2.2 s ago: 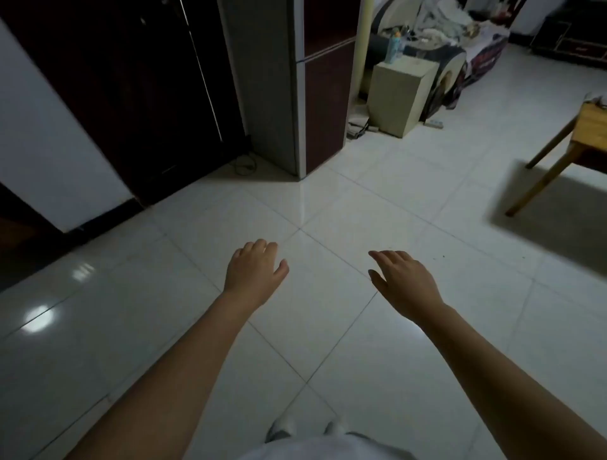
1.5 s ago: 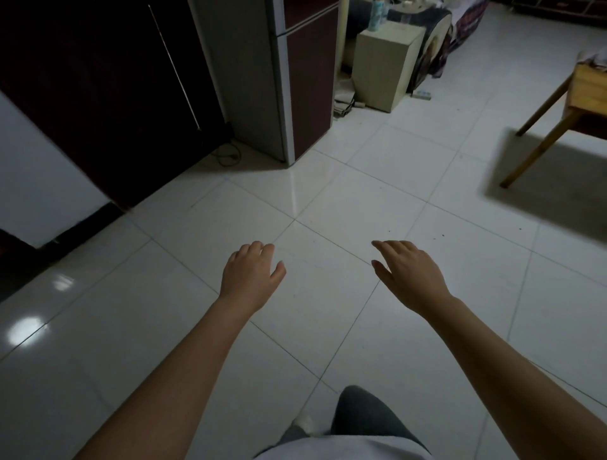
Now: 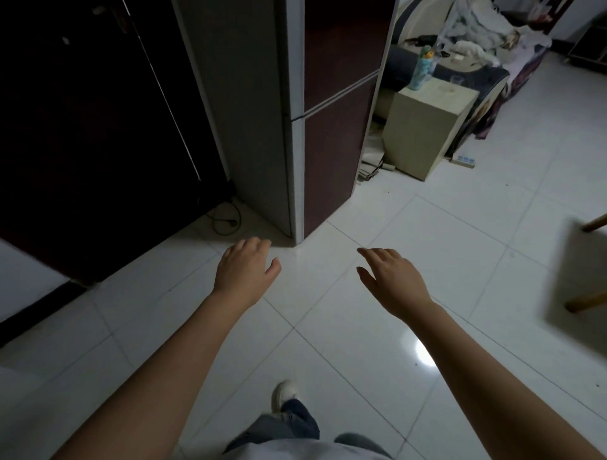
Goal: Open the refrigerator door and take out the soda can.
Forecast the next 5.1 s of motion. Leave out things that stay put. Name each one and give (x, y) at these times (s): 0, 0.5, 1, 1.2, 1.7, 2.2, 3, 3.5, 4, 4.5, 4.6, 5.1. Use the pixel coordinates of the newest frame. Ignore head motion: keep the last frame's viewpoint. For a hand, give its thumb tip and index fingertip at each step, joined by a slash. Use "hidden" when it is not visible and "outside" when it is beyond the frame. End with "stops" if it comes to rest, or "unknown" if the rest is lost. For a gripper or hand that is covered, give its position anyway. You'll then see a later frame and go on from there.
maroon upper refrigerator door: (343, 47) (343, 47) (343, 47) (343, 47) (343, 47) (343, 47) outside outside outside outside outside outside
left hand: (275, 257)/(266, 240) (268, 186)/(262, 178) (274, 128)/(267, 122) (273, 121)/(266, 115) (273, 54)/(267, 46) (271, 4)/outside (276, 28)/outside (281, 36)/(275, 1) (337, 60)/(335, 27) (403, 74)/(408, 34) (411, 76)/(417, 36) (456, 68)/(472, 36)
right hand: (358, 268)/(360, 246) (329, 189)/(331, 176) (316, 130)/(317, 122) (313, 121)/(315, 113) (313, 54)/(316, 40) outside outside outside (350, 3)/outside (429, 36)/outside (442, 40)/outside (497, 50)/(534, 5)

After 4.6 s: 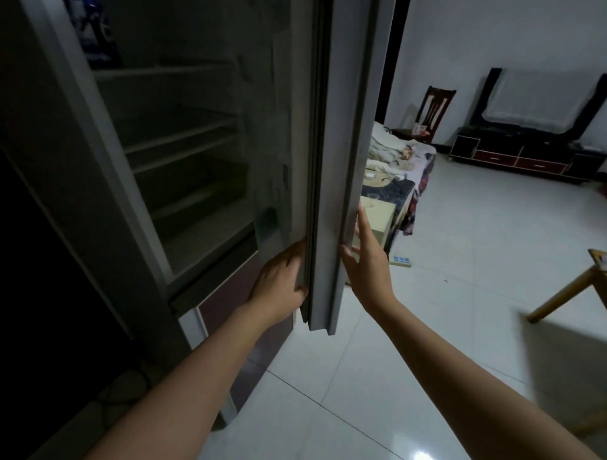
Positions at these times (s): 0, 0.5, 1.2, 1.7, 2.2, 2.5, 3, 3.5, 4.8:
maroon upper refrigerator door: (332, 147) (353, 143) (375, 134) (382, 128) (390, 128) (305, 140) stops
left hand: (309, 283)/(306, 235) (363, 260)/(371, 224) (423, 230)/(432, 199) (445, 218)/(443, 188) (447, 216)/(443, 188) (412, 232)/(402, 206) (350, 315)/(327, 282) (312, 282)/(283, 257) (149, 90)/(124, 56)
right hand: (336, 246)/(360, 201) (404, 238)/(430, 200) (457, 209)/(470, 183) (467, 195)/(475, 167) (468, 194)/(474, 169) (461, 213)/(460, 186) (399, 279)/(378, 258) (351, 258)/(328, 240) (183, 77)/(175, 55)

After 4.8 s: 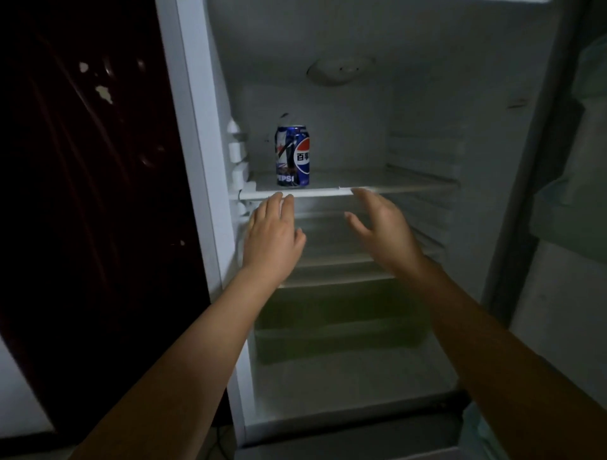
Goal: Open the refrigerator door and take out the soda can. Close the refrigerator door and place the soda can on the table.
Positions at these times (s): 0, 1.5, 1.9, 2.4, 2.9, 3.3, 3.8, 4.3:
blue Pepsi can: (293, 156) (315, 142) (341, 170) (375, 303) outside outside hidden hidden
left hand: (299, 223)/(289, 186) (286, 213)/(280, 187) (301, 244)/(296, 219) (327, 330)/(345, 333) outside outside unknown
right hand: (346, 212)/(352, 184) (301, 145)/(322, 128) (324, 174)/(352, 152) (354, 314)/(383, 276) outside outside unknown

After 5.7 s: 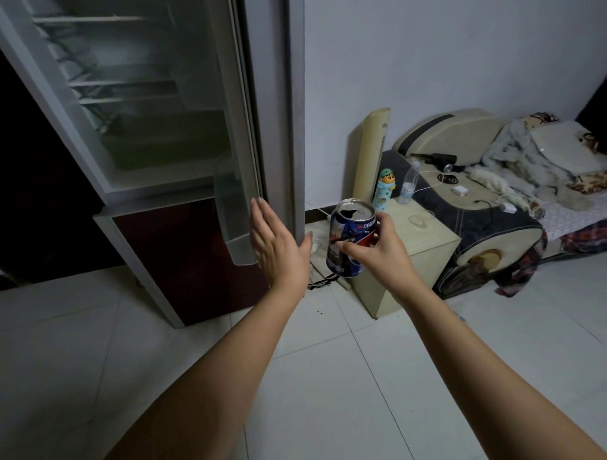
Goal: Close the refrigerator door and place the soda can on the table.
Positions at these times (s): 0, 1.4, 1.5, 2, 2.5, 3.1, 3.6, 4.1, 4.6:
maroon upper refrigerator door: (254, 119) (189, 130) (189, 129) (167, 109) (155, 100) (129, 93) (117, 83) (101, 83) (72, 81)
blue Pepsi can: (351, 238) (236, 237) (219, 237) (122, 214) (84, 195) (65, 163) (65, 154) (70, 156) (64, 158)
left hand: (310, 231)/(257, 200) (186, 238)/(152, 224) (166, 237)/(144, 229) (83, 221)/(75, 215) (47, 199)/(43, 193) (37, 169)/(37, 162) (41, 156)/(44, 150) (47, 150)/(50, 143) (44, 150)/(49, 146)
right hand: (336, 243)/(363, 209) (221, 245)/(241, 207) (202, 246)/(224, 206) (102, 220)/(133, 188) (65, 200)/(96, 174) (51, 167)/(75, 147) (51, 157)/(79, 139) (55, 158)/(85, 143) (49, 158)/(80, 145)

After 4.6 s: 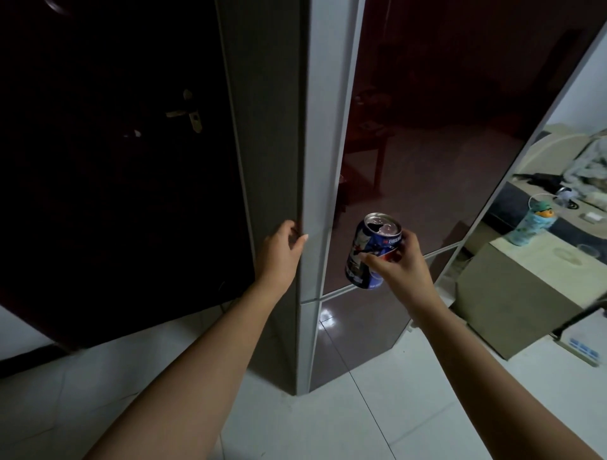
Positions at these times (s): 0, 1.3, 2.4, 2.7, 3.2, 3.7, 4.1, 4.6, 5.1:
blue Pepsi can: (374, 251) outside hidden hidden hidden hidden hidden hidden hidden
left hand: (304, 231)/(295, 220) outside unknown
right hand: (360, 256)/(385, 228) outside unknown

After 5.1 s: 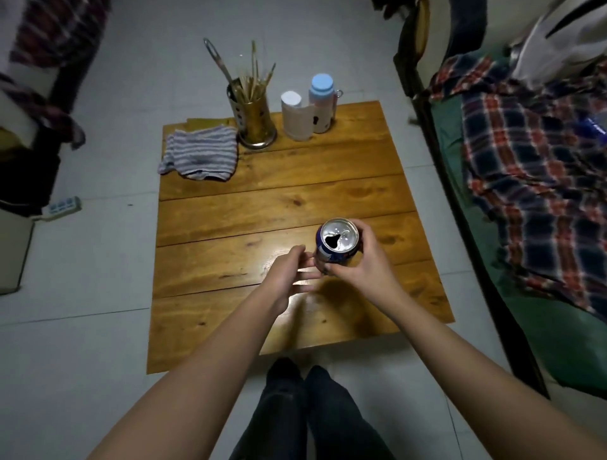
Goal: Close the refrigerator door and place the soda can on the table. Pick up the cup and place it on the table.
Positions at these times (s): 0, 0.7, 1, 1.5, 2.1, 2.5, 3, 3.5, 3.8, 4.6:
left hand: (302, 246)/(318, 256) (318, 236)/(326, 238) (321, 239)/(329, 241) (315, 240)/(322, 243) (278, 249)/(276, 236) (213, 283)/(209, 260) outside outside outside outside
right hand: (320, 263)/(344, 220) (323, 247)/(345, 223) (324, 250)/(345, 228) (325, 251)/(347, 225) (345, 255)/(344, 224) (309, 278)/(292, 247) (126, 404)/(78, 383) outside outside outside

